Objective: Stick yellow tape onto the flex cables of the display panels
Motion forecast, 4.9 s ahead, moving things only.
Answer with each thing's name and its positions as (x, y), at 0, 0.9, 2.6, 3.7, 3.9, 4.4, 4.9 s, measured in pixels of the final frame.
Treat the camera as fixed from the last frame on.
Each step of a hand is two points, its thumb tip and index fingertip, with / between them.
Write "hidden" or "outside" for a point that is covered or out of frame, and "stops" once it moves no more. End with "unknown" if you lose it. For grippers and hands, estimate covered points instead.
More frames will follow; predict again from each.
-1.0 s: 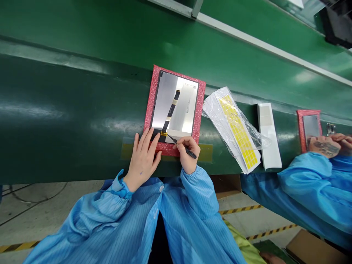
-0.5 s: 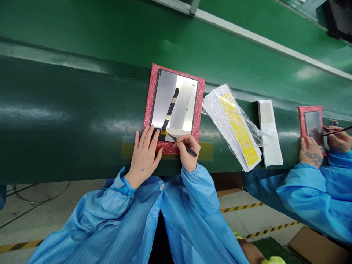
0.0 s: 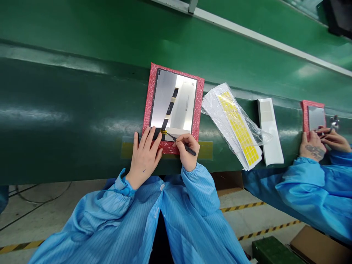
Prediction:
display panel on red bubble wrap: (174, 106) (174, 106) outside hidden hidden hidden hidden
black tweezers: (182, 144) (201, 144) (219, 145) (198, 157) stops
small yellow tape piece: (164, 132) (163, 132) outside hidden hidden hidden hidden
left hand: (160, 147)/(162, 133) (159, 148)/(167, 132) outside (180, 160)/(187, 150) stops
right hand: (178, 140)/(177, 141) (198, 139)/(198, 140) (215, 140)/(218, 139) (194, 153)/(194, 155) stops

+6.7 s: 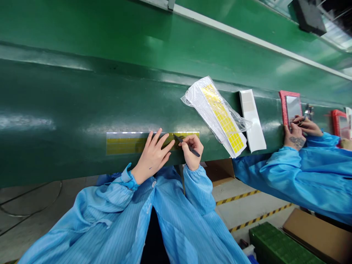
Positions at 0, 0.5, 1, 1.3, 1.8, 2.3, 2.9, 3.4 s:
black tweezers: (187, 145) (195, 147) (206, 148) (208, 137) (206, 140) (199, 135) (195, 136) (189, 131)
small yellow tape piece: (172, 136) (177, 136) (188, 134) (194, 125) (189, 127) (185, 124) (181, 122) (176, 120)
right hand: (182, 143)/(184, 143) (193, 145)/(198, 146) (204, 146)/(208, 147) (209, 135)/(211, 136) (204, 137)/(205, 136) (200, 133)/(200, 133) (195, 133)/(194, 133) (192, 129)/(191, 128)

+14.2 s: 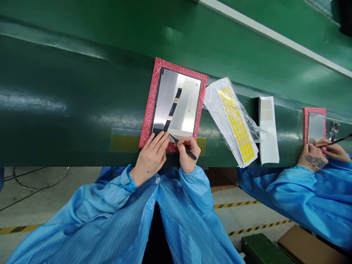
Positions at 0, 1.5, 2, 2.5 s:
display panel on red bubble wrap: (175, 105) (175, 110) (118, 104) outside
black tweezers: (183, 147) (216, 146) (216, 146) (205, 156)
left hand: (163, 151)/(171, 138) (161, 113)/(154, 109) unknown
right hand: (179, 143)/(178, 145) (214, 144)/(215, 143) (213, 143)/(215, 142) (201, 151)/(201, 152)

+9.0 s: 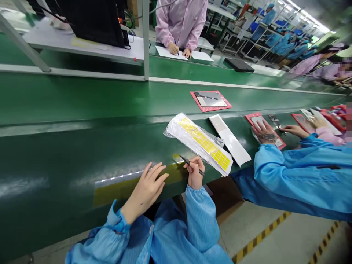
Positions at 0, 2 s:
black tweezers: (191, 165) (174, 161)
small yellow tape piece: (175, 156) (160, 154)
left hand: (161, 183)/(169, 178) (179, 187)/(192, 180)
right hand: (190, 163)/(192, 163) (175, 157)/(175, 158)

